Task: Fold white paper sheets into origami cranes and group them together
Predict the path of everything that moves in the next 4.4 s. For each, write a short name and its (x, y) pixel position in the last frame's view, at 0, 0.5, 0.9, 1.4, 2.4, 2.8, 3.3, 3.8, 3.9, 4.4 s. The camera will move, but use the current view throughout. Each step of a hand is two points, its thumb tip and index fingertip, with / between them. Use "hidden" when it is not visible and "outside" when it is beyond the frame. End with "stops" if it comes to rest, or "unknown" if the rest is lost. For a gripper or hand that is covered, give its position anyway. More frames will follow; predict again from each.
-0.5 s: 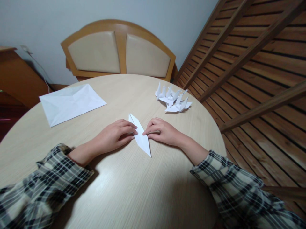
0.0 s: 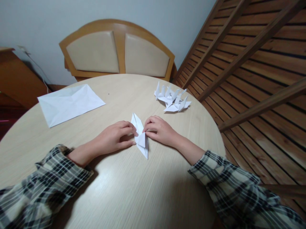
white folded paper crane: (141, 136) (137, 140) (137, 139) (138, 139) (139, 139) (139, 140) (139, 136) (142, 116) (139, 118) (142, 119)
left hand: (135, 141)/(137, 136) (136, 133)/(131, 136) (135, 129)/(133, 123) (136, 130)/(134, 129) (137, 135)/(138, 127) (136, 135)/(139, 126) (134, 132)/(138, 126) (133, 127)/(132, 128) (133, 126)/(133, 128) (140, 129)/(138, 128)
right hand: (144, 132)/(143, 134) (141, 131)/(142, 134) (140, 129)/(143, 125) (140, 129)/(138, 128) (145, 130)/(139, 128) (143, 135)/(140, 133) (142, 131)/(141, 132) (144, 123)/(140, 125) (146, 117)/(141, 126) (140, 124)/(140, 127)

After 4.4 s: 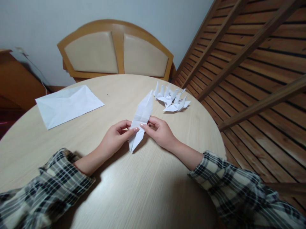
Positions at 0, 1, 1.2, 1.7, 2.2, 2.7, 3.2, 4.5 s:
white folded paper crane: (141, 120) (134, 138) (135, 136) (132, 133) (134, 132) (136, 126) (135, 125) (137, 133)
left hand: (140, 130)/(138, 129) (137, 124)/(133, 134) (139, 128)/(138, 130) (138, 128)/(138, 128) (136, 127)/(134, 125) (136, 128)/(136, 126) (136, 130)/(134, 128) (134, 126)/(134, 131)
right hand: (140, 125)/(140, 128) (145, 129)/(134, 129) (145, 129)/(134, 126) (141, 131)/(133, 122) (139, 129)/(141, 127) (142, 129)/(141, 128) (141, 127)/(141, 129) (141, 125)/(147, 119)

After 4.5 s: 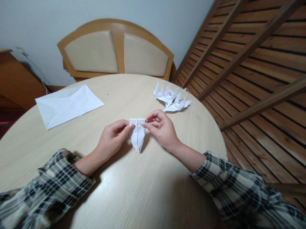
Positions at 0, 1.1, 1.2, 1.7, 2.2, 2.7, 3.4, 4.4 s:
white folded paper crane: (138, 133) (132, 136) (133, 136) (135, 136) (141, 132) (141, 132) (140, 127) (137, 123)
left hand: (134, 126)/(135, 131) (134, 125)/(132, 131) (135, 126)/(133, 131) (134, 126)/(133, 130) (137, 129)/(137, 132) (140, 130)/(136, 133) (134, 126)/(136, 121) (137, 128)/(135, 132)
right hand: (141, 124)/(147, 119) (141, 129)/(135, 125) (141, 128)/(136, 126) (142, 129)/(136, 129) (140, 125)/(142, 126) (140, 126)/(146, 120) (143, 127)/(137, 120) (141, 125)/(143, 114)

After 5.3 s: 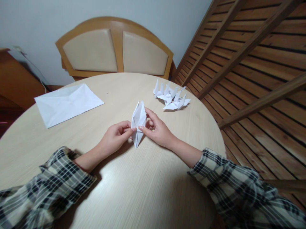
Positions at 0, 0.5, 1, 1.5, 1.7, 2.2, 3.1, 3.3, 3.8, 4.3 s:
white folded paper crane: (139, 123) (136, 126) (137, 127) (138, 125) (139, 125) (146, 137) (149, 142) (148, 142) (150, 142) (145, 141)
left hand: (138, 130)/(134, 134) (135, 128)/(134, 132) (136, 125)/(133, 131) (138, 127)/(135, 132) (138, 127)/(136, 131) (145, 142)/(136, 148) (134, 129)/(132, 127) (133, 128)/(131, 129) (133, 125)/(130, 128) (130, 123)/(128, 130)
right hand: (139, 127)/(139, 107) (142, 129)/(130, 125) (141, 128)/(131, 125) (138, 126)/(144, 105) (138, 127)/(140, 109) (135, 123)/(140, 127) (134, 131)/(139, 136) (134, 128)/(139, 135) (136, 126)/(139, 131) (134, 132)/(139, 136)

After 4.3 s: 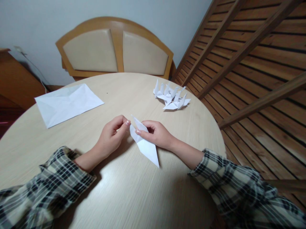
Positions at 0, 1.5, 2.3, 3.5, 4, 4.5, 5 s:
white folded paper crane: (144, 141) (140, 124) (140, 120) (160, 100) stops
left hand: (130, 122)/(128, 130) (135, 122)/(132, 135) (131, 118)/(128, 132) (116, 110)/(115, 122) (116, 111)/(116, 122) (94, 110)/(83, 105) (93, 109)/(83, 112)
right hand: (134, 132)/(139, 136) (146, 110)/(149, 119) (155, 105)/(157, 115) (173, 105)/(171, 106) (179, 100)/(181, 94) (166, 104)/(163, 102) (166, 105)/(162, 103)

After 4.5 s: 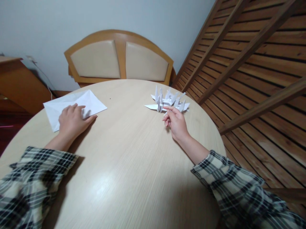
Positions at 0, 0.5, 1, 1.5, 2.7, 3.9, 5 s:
creased white paper sheet: (75, 108) (78, 106) (113, 109) (134, 126) (134, 125) (133, 118) (132, 119)
left hand: (98, 115)/(87, 110) (97, 114)/(87, 117) (115, 121)/(110, 129) (132, 140)/(134, 143) (110, 127)/(117, 124) unknown
right hand: (166, 109)/(163, 108) (165, 110)/(162, 109) (154, 121)/(152, 112) (153, 131)/(148, 129) (157, 129)/(149, 131) (156, 124)/(161, 130) (152, 125)/(157, 127)

